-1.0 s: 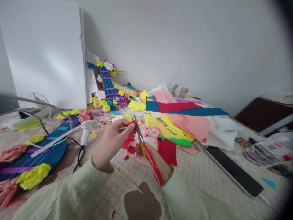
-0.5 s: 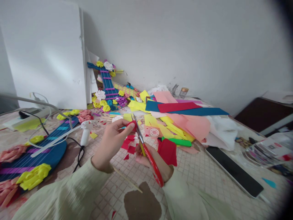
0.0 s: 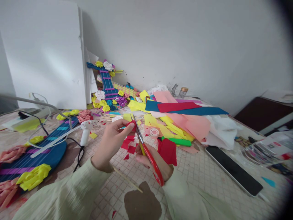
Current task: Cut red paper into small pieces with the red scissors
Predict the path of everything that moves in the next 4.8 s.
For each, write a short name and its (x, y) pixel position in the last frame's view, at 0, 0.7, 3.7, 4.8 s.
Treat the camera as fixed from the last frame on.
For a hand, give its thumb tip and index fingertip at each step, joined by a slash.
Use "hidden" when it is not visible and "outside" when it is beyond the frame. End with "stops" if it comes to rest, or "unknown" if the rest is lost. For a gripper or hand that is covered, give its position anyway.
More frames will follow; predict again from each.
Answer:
red-handled scissors: (143, 145) (144, 145) (144, 144) (166, 132)
small folded red paper piece: (132, 126) (132, 126) (131, 127) (148, 141)
left hand: (135, 124)/(133, 128) (134, 124)/(133, 128) (132, 124)/(131, 128) (149, 144)/(150, 134)
right hand: (133, 157)/(137, 153) (134, 154)/(140, 157) (141, 146)/(137, 153) (151, 138)/(154, 139)

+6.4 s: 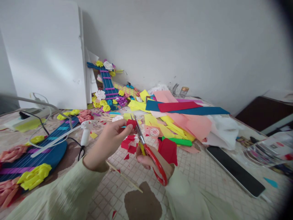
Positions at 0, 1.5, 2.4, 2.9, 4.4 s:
red-handled scissors: (144, 145) (144, 145) (144, 146) hidden (170, 135)
small folded red paper piece: (131, 124) (131, 125) (129, 126) (132, 126) (146, 140)
left hand: (134, 126)/(135, 132) (131, 124)/(131, 133) (132, 125)/(133, 133) (134, 125)/(134, 135) (147, 140)/(145, 146)
right hand: (142, 145)/(137, 142) (137, 153)/(132, 149) (140, 149)/(136, 147) unknown

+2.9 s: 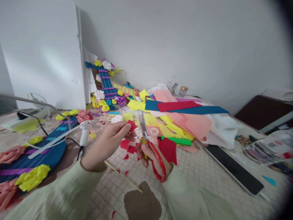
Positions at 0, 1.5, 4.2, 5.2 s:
red-handled scissors: hidden (169, 135) hidden (150, 139)
small folded red paper piece: (131, 126) (145, 140) (129, 126) (134, 130)
left hand: (133, 125)/(133, 135) (147, 140)/(145, 146) (132, 125)/(130, 132) (134, 128)/(130, 139)

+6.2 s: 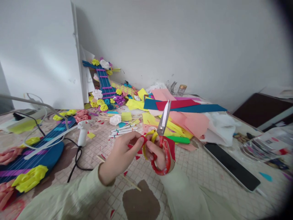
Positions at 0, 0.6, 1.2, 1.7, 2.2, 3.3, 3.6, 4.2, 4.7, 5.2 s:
red-handled scissors: (161, 135) (146, 142) (140, 150) (139, 150) (140, 149) (140, 149) (139, 149) (139, 149) (146, 143) (169, 135)
small folded red paper piece: (143, 141) (132, 130) (131, 129) (130, 129) (131, 129) (129, 127) (128, 126) (126, 125) (129, 125) (146, 143)
left hand: (143, 139)/(143, 146) (134, 130)/(133, 139) (131, 128)/(128, 138) (131, 128)/(129, 138) (131, 129)/(131, 138) (129, 127)/(129, 136) (128, 126)/(128, 135) (127, 124)/(128, 131) (131, 125)/(130, 135) (148, 141)/(144, 153)
right hand: (147, 141)/(147, 144) (135, 157)/(135, 153) (129, 164)/(131, 162) (130, 161)/(133, 162) (132, 158)/(134, 163) (131, 158)/(136, 166) (131, 158)/(135, 166) (131, 158)/(136, 166) (139, 147)/(139, 158) (148, 141)/(151, 139)

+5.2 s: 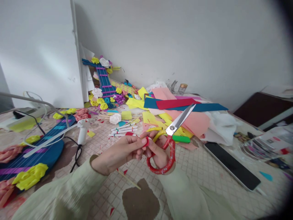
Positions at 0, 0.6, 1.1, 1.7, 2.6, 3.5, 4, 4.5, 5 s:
red-handled scissors: (169, 134) (165, 132) (162, 134) (147, 142) (140, 146) stops
small folded red paper piece: (146, 142) (146, 137) (144, 137) (136, 129) (130, 126) stops
left hand: (148, 140)/(144, 151) (146, 137)/(143, 143) (146, 138)/(142, 143) (137, 130)/(137, 132) (133, 126)/(131, 129) stops
right hand: (148, 140)/(151, 138) (147, 138)/(149, 136) (145, 139)/(149, 138) (134, 156)/(135, 148) (130, 161)/(132, 154) (131, 157)/(134, 157) (131, 156)/(134, 158) (132, 155)/(135, 158) (132, 154)/(137, 159)

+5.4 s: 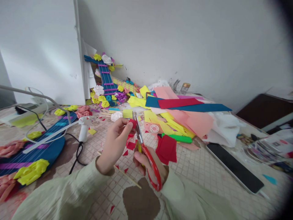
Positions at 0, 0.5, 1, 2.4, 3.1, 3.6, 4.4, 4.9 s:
red-handled scissors: (142, 144) (142, 144) (142, 144) (158, 129) (171, 126) (171, 124) (169, 125) (161, 128)
small folded red paper piece: (132, 124) (131, 124) (130, 122) (135, 148) hidden hidden (122, 129) (124, 142)
left hand: (133, 123)/(132, 127) (132, 123)/(131, 127) (130, 122)/(130, 126) (136, 152)/(133, 157) (139, 140)/(136, 141) (140, 138)/(137, 137) (121, 132)/(123, 132) (124, 141)/(128, 137)
right hand: (134, 151)/(139, 159) (134, 152)/(139, 160) (133, 151)/(138, 162) (147, 138)/(149, 137) (160, 127)/(160, 131) (161, 127)/(160, 130) (159, 127)/(160, 129) (151, 133)/(152, 135)

